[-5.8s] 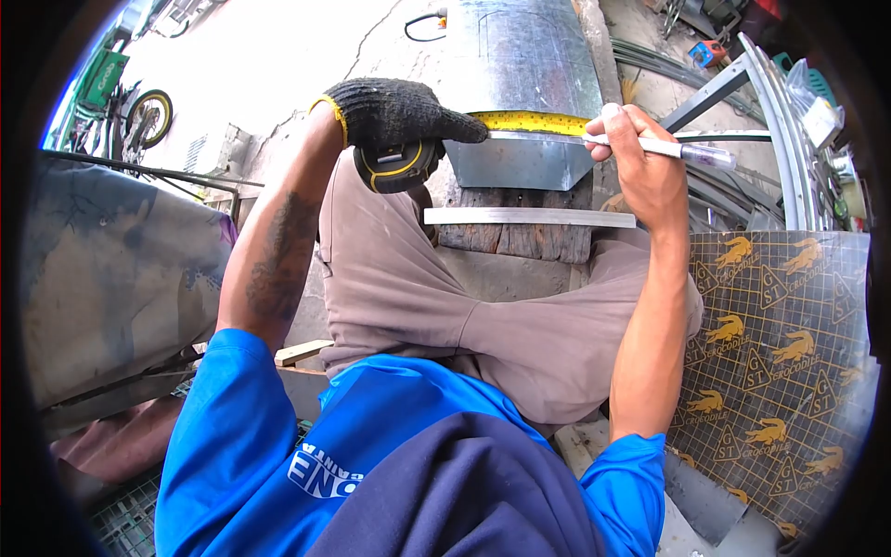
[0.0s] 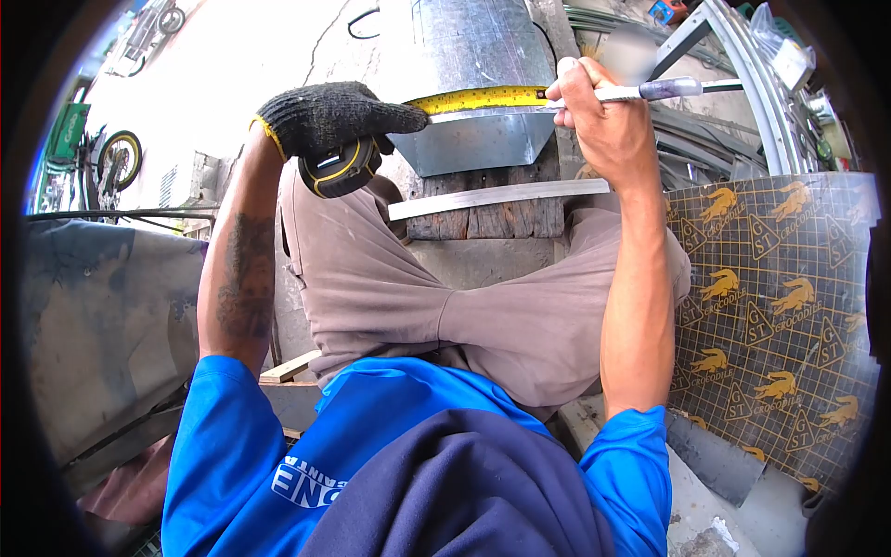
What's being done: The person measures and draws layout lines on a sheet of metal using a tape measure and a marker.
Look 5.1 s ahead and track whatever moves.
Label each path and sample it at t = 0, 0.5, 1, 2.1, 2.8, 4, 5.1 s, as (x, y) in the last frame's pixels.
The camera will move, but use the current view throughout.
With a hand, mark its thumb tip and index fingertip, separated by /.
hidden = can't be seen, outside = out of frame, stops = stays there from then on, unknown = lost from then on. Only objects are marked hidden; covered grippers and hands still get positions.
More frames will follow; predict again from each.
black and yellow tape measure: hidden (339, 165) (339, 165) (333, 165) (331, 165) (340, 161) (311, 171)
white marker pen: (626, 93) (626, 93) (626, 93) (615, 81) (616, 83) (516, 95) (481, 97)
right hand: (558, 68)/(554, 91) (565, 68)/(559, 93) (563, 72)/(562, 91) (562, 86)/(560, 86) (559, 81)/(563, 88) (436, 72)/(437, 65) (398, 78)/(423, 97)

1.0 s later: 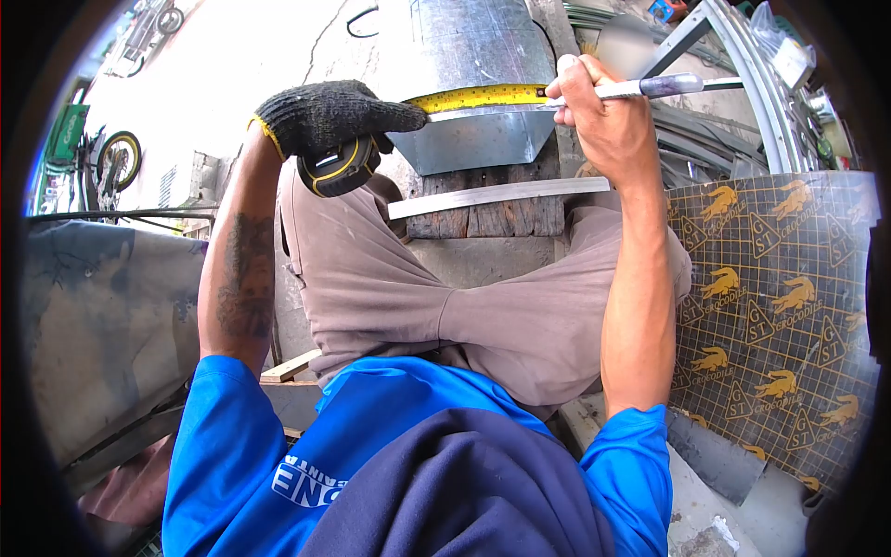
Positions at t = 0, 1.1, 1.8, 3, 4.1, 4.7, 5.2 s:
black and yellow tape measure: (338, 164) (332, 164) (330, 164) (339, 160) (310, 170) stops
white marker pen: (626, 91) (615, 79) (616, 81) (516, 93) (481, 95) (490, 85) (494, 83)
left hand: (403, 118)/(377, 141) (400, 121)/(378, 138) (392, 122)/(375, 133) (409, 132)/(385, 142) (366, 130)/(380, 142) (368, 137)/(378, 149) (368, 142)/(378, 155)
right hand: (563, 70)/(562, 89) (562, 84)/(560, 84) (559, 79)/(563, 86) (435, 70)/(436, 63) (397, 76)/(422, 95) (418, 70)/(439, 96) (421, 75)/(450, 98)

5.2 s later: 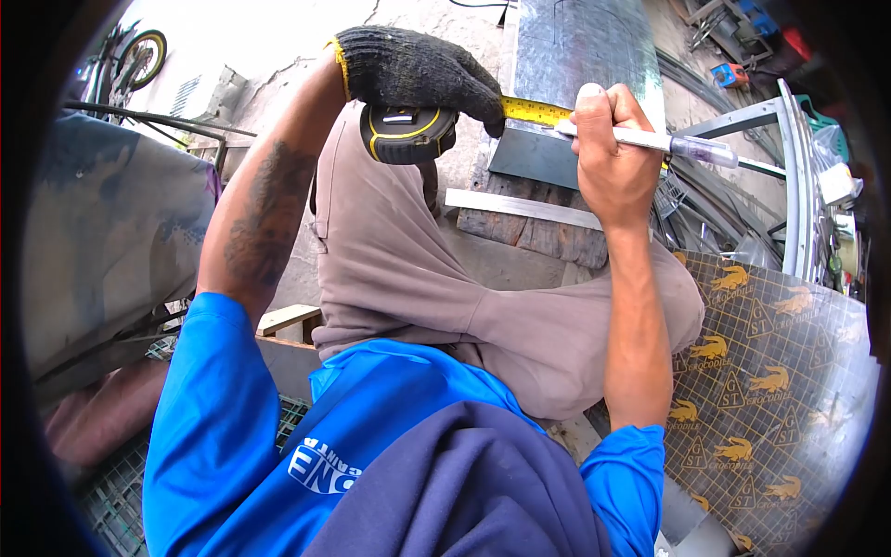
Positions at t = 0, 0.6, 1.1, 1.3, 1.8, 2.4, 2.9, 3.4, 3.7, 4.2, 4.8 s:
black and yellow tape measure: (408, 132) (408, 133) (408, 132) (408, 132) (407, 133) (409, 132) (410, 139) (424, 61) (455, 95) (457, 140) (459, 142)
white marker pen: (646, 139) (645, 139) (646, 138) (647, 138) (645, 138) (643, 139) (700, 178) (769, 250) (734, 215) (720, 182) (720, 182)
left hand: (498, 133)/(488, 146) (500, 127)/(488, 140) (496, 138)/(482, 151) (493, 131)/(479, 145) (497, 120)/(480, 136) (492, 179)/(472, 188) (501, 135)/(480, 147) outside/(477, 1) (537, 54)/(524, 36) (520, 83)/(528, 46) (522, 85)/(528, 46)
right hand: (582, 93)/(594, 128) (575, 94)/(593, 130) (575, 94)/(595, 134) (574, 94)/(594, 134) (575, 96)/(596, 135) (576, 98)/(598, 138) (678, 118)/(650, 140) (794, 208)/(746, 172) (712, 159)/(683, 168) (693, 145)/(680, 176) (691, 145)/(681, 185)

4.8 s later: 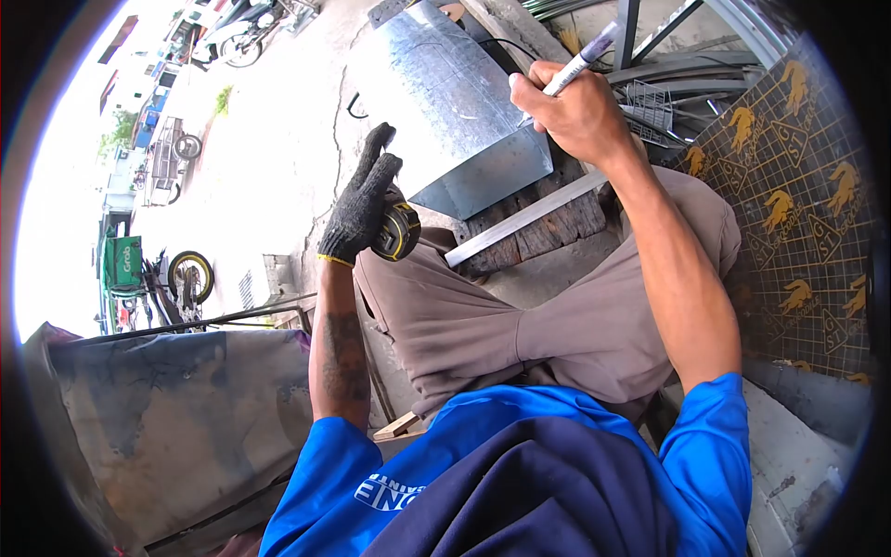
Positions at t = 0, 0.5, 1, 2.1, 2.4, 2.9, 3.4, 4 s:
black and yellow tape measure: (395, 228) (396, 228) (321, 112) (417, 101) (448, 82) (408, 120) (398, 154) (403, 168)
white marker pen: (568, 74) (585, 71) (576, 152) (576, 78) (561, 32) (558, 55) (541, 61) (552, 51)
left hand: (393, 166)/(386, 132) (392, 167)/(388, 138) (305, 59)/(319, 74) (466, 25)/(456, 29) outside/(514, 20) (423, 74)/(442, 75) (415, 125)/(428, 116) (424, 125)/(419, 118)
right hand: (509, 82)/(549, 112) (514, 68)/(533, 104) (548, 157)/(563, 130) (495, 43)/(499, 26) (470, 30)/(470, 3) (483, 45)/(499, 29) (497, 67)/(513, 57) (481, 52)/(487, 66)

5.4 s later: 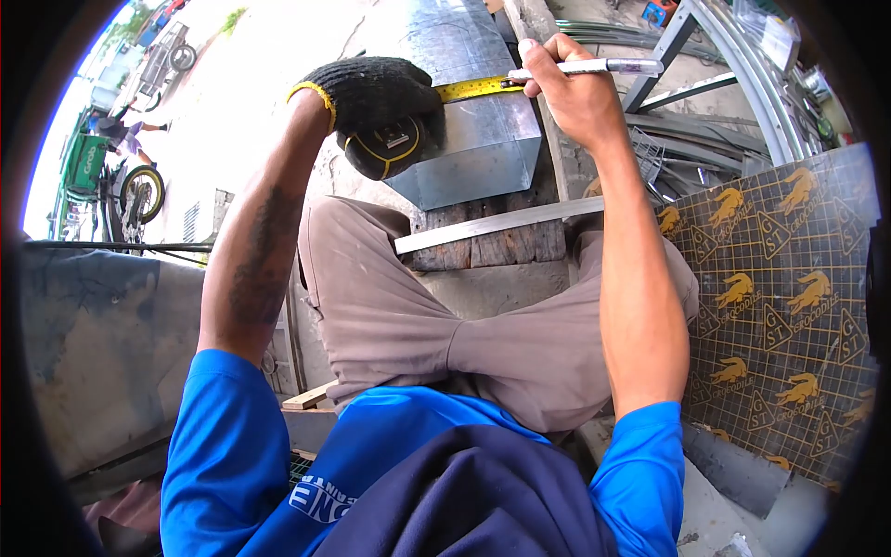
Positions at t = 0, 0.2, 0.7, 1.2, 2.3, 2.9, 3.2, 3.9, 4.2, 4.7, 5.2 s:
black and yellow tape measure: (384, 145) (384, 145) (383, 146) (383, 146) (382, 146) (385, 147) (380, 139) (330, 165) stops
white marker pen: (585, 67) (585, 69) (575, 73) (571, 72) hidden (580, 71) (538, 95) (513, 77) (487, 81) (442, 65) (448, 59)
left hand: (410, 108)/(425, 104) (414, 109)/(437, 108) (399, 107)/(425, 103) (396, 107)/(423, 98) (409, 107)/(431, 105) (410, 108)/(431, 106) (421, 98)/(405, 104) (368, 112)/(366, 134) stops
right hand: (522, 47)/(537, 78) (518, 51)/(534, 81) (506, 63)/(529, 86) (504, 63)/(530, 89) unknown

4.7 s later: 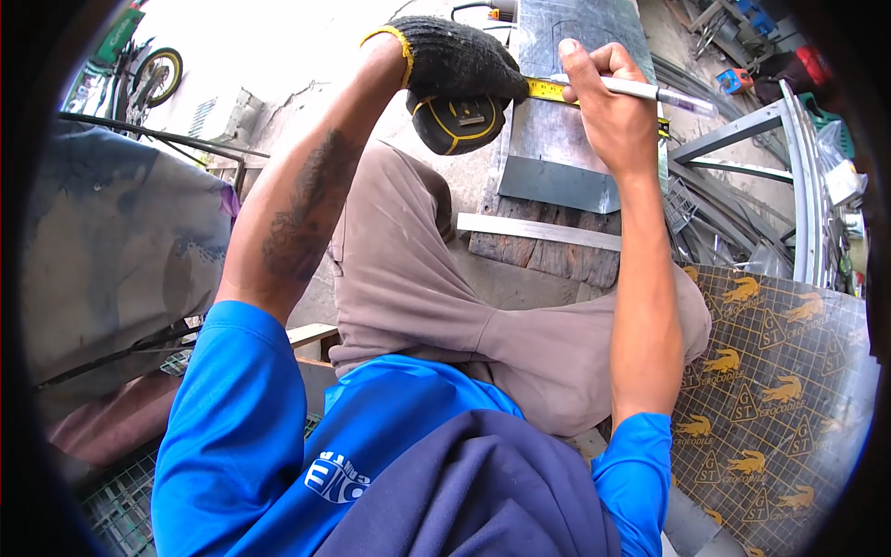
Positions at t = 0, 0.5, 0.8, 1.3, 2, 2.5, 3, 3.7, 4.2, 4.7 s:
black and yellow tape measure: (457, 120) (456, 122) (457, 123) (456, 124) (456, 123) (456, 124) (481, 117) (539, 264) (532, 317) hidden
white marker pen: (633, 89) (637, 85) (636, 86) (633, 86) (633, 84) (633, 84) (801, 204) (621, 251) (741, 334) (727, 344)
flat silver metal straightedge: (557, 231) (557, 231) (557, 231) (557, 231) (557, 231) (557, 231) (557, 231) (578, 233) (663, 268) (677, 174)
left hand: (527, 91)/(494, 103) (532, 89)/(495, 102) (528, 90)/(490, 104) (526, 90)/(493, 103) (532, 88)/(492, 107) (522, 93)/(502, 94) (559, 94)/(559, 74) (578, 235)/(544, 230) (560, 317)/(563, 290) (570, 234)/(560, 194)
right hand: (563, 50)/(578, 81) (574, 62)/(592, 95) (571, 63)/(590, 97) (569, 64)/(590, 98) (570, 64)/(590, 98) (568, 63)/(592, 98) (823, 185)/(790, 157) (606, 264)/(633, 229) (715, 317)/(750, 310) (705, 294)/(729, 302)

